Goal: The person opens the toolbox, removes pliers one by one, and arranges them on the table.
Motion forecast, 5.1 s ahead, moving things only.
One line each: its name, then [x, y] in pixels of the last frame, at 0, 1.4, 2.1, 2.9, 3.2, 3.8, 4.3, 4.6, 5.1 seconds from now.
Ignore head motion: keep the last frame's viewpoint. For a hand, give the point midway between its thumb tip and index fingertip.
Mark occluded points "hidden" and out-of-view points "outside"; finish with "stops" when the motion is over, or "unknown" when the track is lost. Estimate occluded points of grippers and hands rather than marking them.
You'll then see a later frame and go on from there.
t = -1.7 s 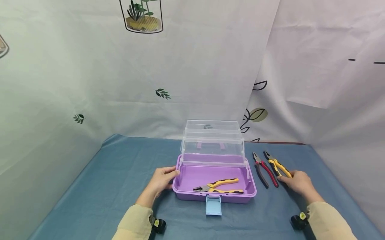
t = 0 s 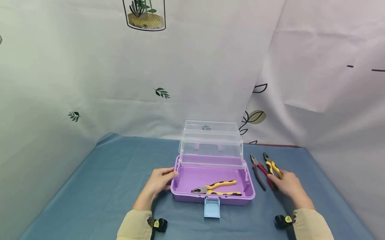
right hand: [274, 175] [235, 175] [224, 184] [219, 189] [218, 191] [219, 193] [221, 193] [221, 193] [223, 190]

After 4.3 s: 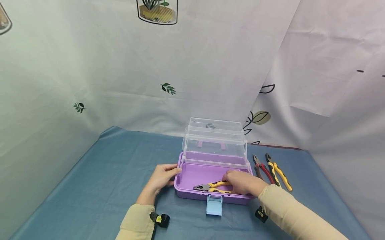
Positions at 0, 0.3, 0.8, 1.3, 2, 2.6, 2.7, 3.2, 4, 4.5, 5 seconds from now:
yellow and black pliers with silver jaws: [217, 187] [217, 187] [218, 183] [221, 181] [224, 175] [228, 172] [229, 172] [235, 168] [243, 164] [249, 163] [255, 162]
right hand: [223, 191] [224, 191] [226, 188] [227, 185] [232, 178] [237, 177] [238, 177] [243, 174] [250, 173] [255, 172] [261, 172]

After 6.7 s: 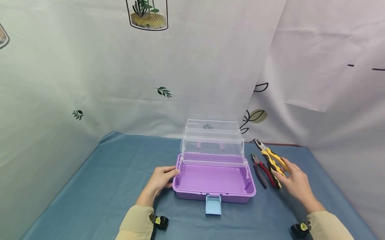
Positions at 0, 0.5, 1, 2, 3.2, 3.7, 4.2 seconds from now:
yellow and black pliers with silver jaws: [271, 156] [276, 155] [281, 154] [288, 158] [287, 164] stops
right hand: [277, 166] [283, 165] [287, 165] [295, 167] [294, 173] [292, 173] [292, 175]

